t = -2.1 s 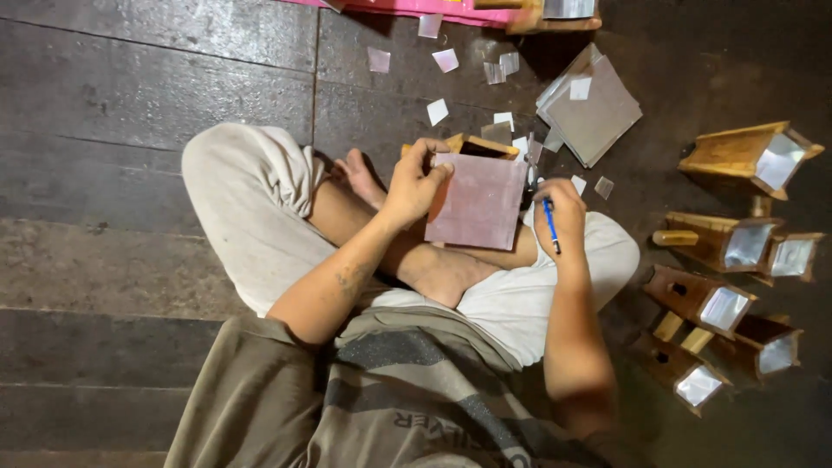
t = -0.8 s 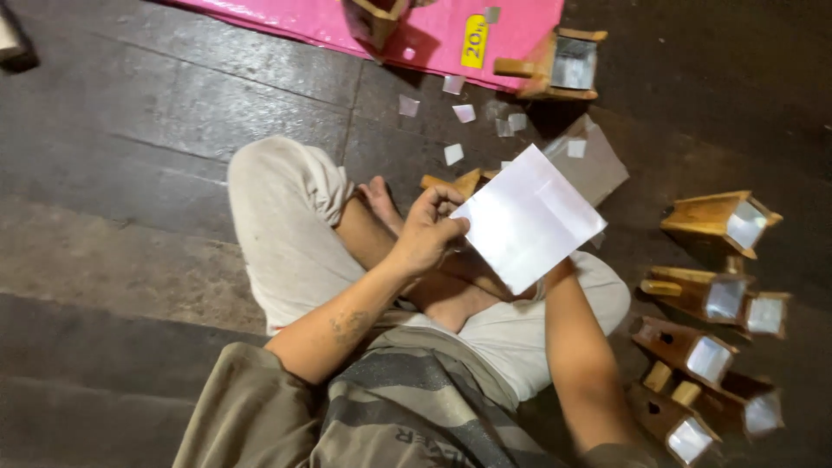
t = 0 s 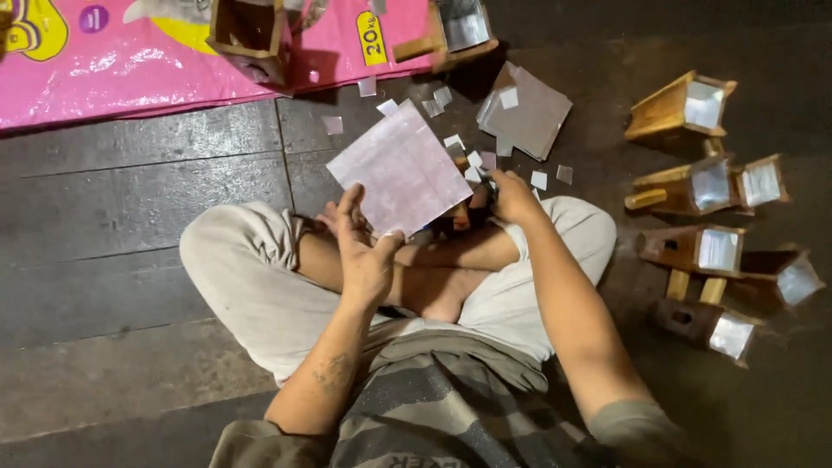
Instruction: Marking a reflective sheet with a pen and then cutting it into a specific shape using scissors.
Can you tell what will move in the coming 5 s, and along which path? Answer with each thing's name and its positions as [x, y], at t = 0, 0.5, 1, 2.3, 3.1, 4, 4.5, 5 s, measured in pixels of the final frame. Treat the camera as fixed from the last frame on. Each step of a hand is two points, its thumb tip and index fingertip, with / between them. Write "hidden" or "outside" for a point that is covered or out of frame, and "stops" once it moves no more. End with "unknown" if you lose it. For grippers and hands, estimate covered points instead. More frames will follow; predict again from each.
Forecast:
reflective metal sheet: [399, 172] [388, 161] [472, 157] [481, 163] [483, 156] [481, 155] [441, 143] [452, 158]
black-handled scissors: [489, 186] [512, 180] [487, 269] [478, 269] [478, 267] [481, 263] [478, 276] [490, 264]
left hand: [395, 237]/[354, 190] [386, 227]/[337, 181] [451, 226]/[419, 165] [458, 236]/[439, 177] [456, 239]/[434, 178] [456, 237]/[429, 174] [448, 209]/[433, 177] [462, 223]/[439, 187]
right hand: [494, 206]/[486, 176] [498, 190]/[512, 159] [471, 308]/[458, 250] [453, 304]/[448, 265] [450, 316]/[451, 262] [446, 291]/[458, 263] [447, 322]/[447, 266] [467, 299]/[469, 267]

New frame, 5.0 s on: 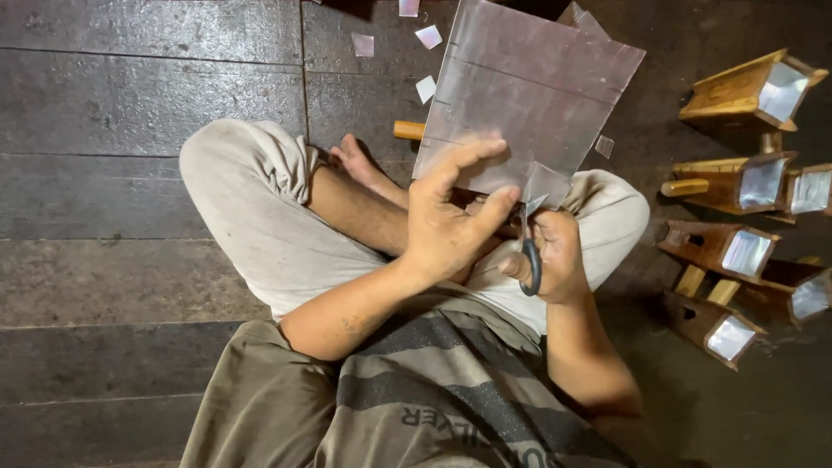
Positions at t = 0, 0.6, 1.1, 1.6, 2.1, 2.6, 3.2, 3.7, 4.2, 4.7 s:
reflective metal sheet: [523, 104] [534, 108] [535, 109] [538, 109] [536, 107] [546, 108] [549, 118] [549, 130] [578, 138] [567, 108]
black-handled scissors: [526, 234] [533, 237] [538, 245] [537, 245] [533, 241] [537, 231] [535, 223] [617, 231] [655, 199] [524, 245]
left hand: [516, 184]/[500, 138] [525, 197]/[507, 152] [524, 200]/[504, 151] [524, 201]/[509, 157] [524, 204]/[506, 158] [524, 200]/[505, 152] [521, 207]/[498, 155] [518, 209]/[485, 140] [499, 191]/[508, 139] [509, 181]/[513, 120]
right hand: [494, 267]/[500, 232] [488, 277]/[488, 210] [505, 290]/[502, 203] [493, 282]/[496, 206] [488, 286]/[499, 227] [483, 270]/[504, 220] [496, 215]/[526, 213] [549, 225]/[612, 209] [600, 177]/[650, 185] [481, 279]/[484, 217]

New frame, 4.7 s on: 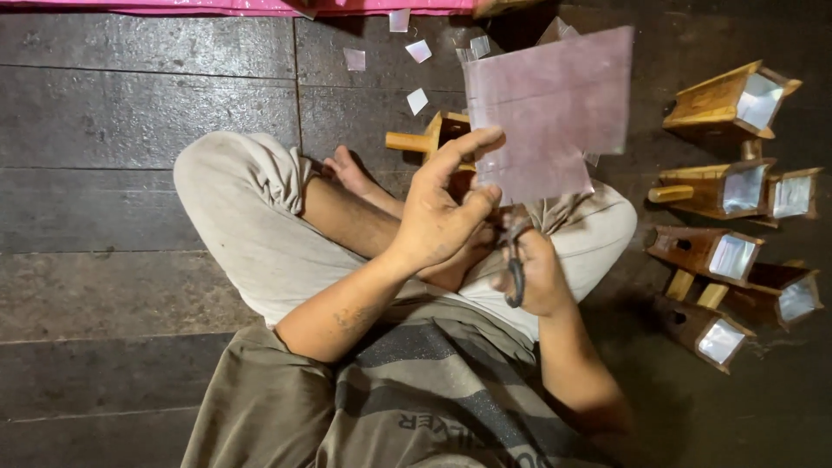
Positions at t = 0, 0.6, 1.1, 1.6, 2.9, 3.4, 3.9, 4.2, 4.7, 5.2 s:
reflective metal sheet: [549, 117] [560, 127] [562, 129] [567, 127] [580, 126] [586, 124] [593, 124] [593, 123] [577, 107] [519, 104]
black-handled scissors: [512, 250] [524, 246] [529, 253] [529, 253] [530, 256] [527, 253] [530, 246] [530, 245] [525, 256] [531, 246]
left hand: [496, 188]/[498, 129] [504, 211]/[505, 140] [513, 214]/[503, 142] [511, 212]/[507, 142] [516, 215]/[517, 148] [517, 217]/[521, 152] [522, 221]/[523, 153] [524, 221]/[524, 153] [499, 178]/[506, 134] [523, 191]/[522, 159]
right hand: [471, 283]/[473, 223] [500, 285]/[483, 216] [516, 288]/[478, 216] [511, 293]/[478, 219] [484, 293]/[491, 247] [482, 297]/[495, 253] [472, 287]/[492, 246] [469, 283]/[490, 248] [481, 313]/[486, 240] [478, 278]/[479, 225]

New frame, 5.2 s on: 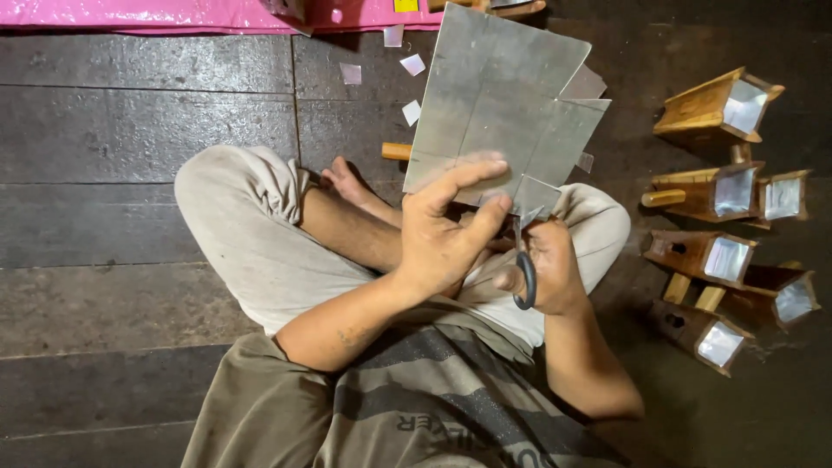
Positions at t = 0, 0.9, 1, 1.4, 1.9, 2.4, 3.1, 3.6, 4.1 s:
reflective metal sheet: [503, 110] [506, 119] [505, 120] [508, 120] [511, 118] [514, 114] [521, 142] [508, 112] [519, 116]
black-handled scissors: [521, 247] [521, 255] [520, 255] [519, 255] [518, 248] [520, 239] [628, 205] [511, 236] [502, 239]
left hand: [511, 194]/[508, 163] [515, 203]/[509, 169] [518, 207]/[509, 171] [519, 211]/[514, 174] [519, 207]/[514, 168] [521, 210]/[512, 163] [493, 213]/[473, 158] [475, 182]/[474, 153] [488, 201]/[486, 150]
right hand: [471, 280]/[472, 229] [482, 290]/[477, 223] [483, 293]/[479, 225] [478, 294]/[480, 229] [458, 283]/[479, 240] [471, 273]/[494, 245] [565, 196]/[613, 189] [479, 274]/[486, 213] [455, 282]/[461, 226]

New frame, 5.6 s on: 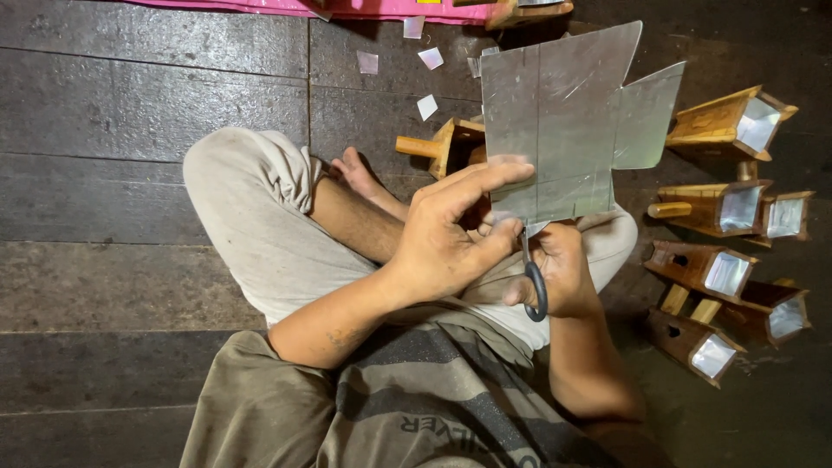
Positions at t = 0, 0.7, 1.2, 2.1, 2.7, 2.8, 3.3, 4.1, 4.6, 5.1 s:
reflective metal sheet: [572, 127] [577, 129] [578, 125] [587, 125] [538, 108] [511, 100] [511, 119] [519, 124] stops
black-handled scissors: [529, 257] [529, 258] [528, 255] [529, 250] [520, 260] [520, 261] [521, 247] [528, 249] [525, 244] [525, 239]
left hand: [516, 217]/[530, 165] [519, 220]/[530, 169] [519, 220]/[534, 167] [523, 228]/[535, 175] [501, 178]/[515, 147] [504, 179]/[510, 145] [509, 197]/[506, 148] [517, 209]/[506, 157] [523, 209]/[510, 151] [525, 213]/[510, 156]
right hand: [484, 299]/[490, 245] [480, 302]/[491, 250] [474, 296]/[490, 250] [482, 287]/[502, 255] [481, 302]/[490, 243] [470, 318]/[477, 234] [476, 291]/[474, 227] [489, 289]/[487, 227] [478, 292]/[490, 233] [475, 282]/[496, 240]

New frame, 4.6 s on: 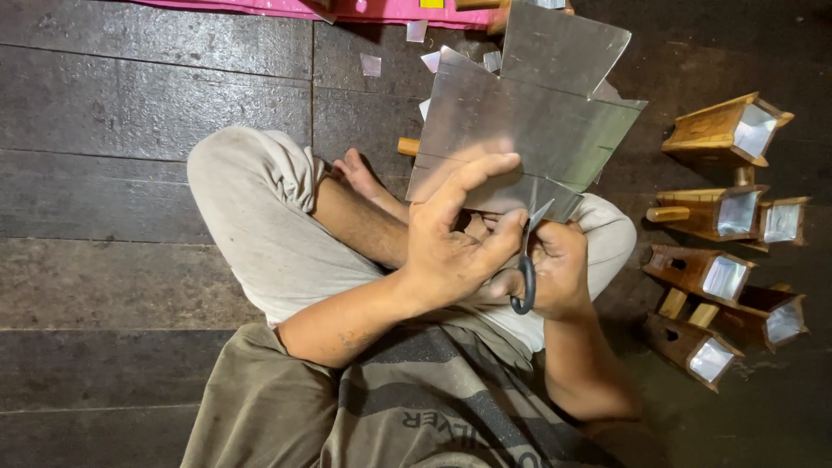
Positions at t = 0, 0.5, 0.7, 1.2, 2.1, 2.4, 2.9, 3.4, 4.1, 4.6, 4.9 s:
reflective metal sheet: [526, 121] [525, 123] [521, 122] [527, 143] [496, 141] [511, 156] [528, 113] [533, 117] [566, 139] [575, 142] [576, 141]
black-handled scissors: [526, 244] [526, 240] [525, 236] [592, 252] [573, 251] [615, 214] [523, 255] [527, 238] [526, 247] [528, 255] [529, 257]
left hand: [526, 207]/[514, 150] [527, 211]/[514, 155] [527, 210]/[510, 152] [501, 217]/[488, 165] [476, 213]/[423, 119] [493, 224]/[433, 137] [486, 173]/[477, 120] [494, 183]/[485, 132] [512, 208]/[503, 141] [510, 216]/[501, 147] [512, 219]/[501, 149]
right hand: [480, 291]/[492, 233] [476, 282]/[497, 241] [473, 267]/[496, 240] [520, 234]/[586, 220] [521, 234]/[565, 230] [558, 195]/[597, 202] [522, 213]/[516, 188] [484, 295]/[491, 216] [481, 296]/[484, 237] [485, 299]/[489, 245] [488, 301]/[486, 245]

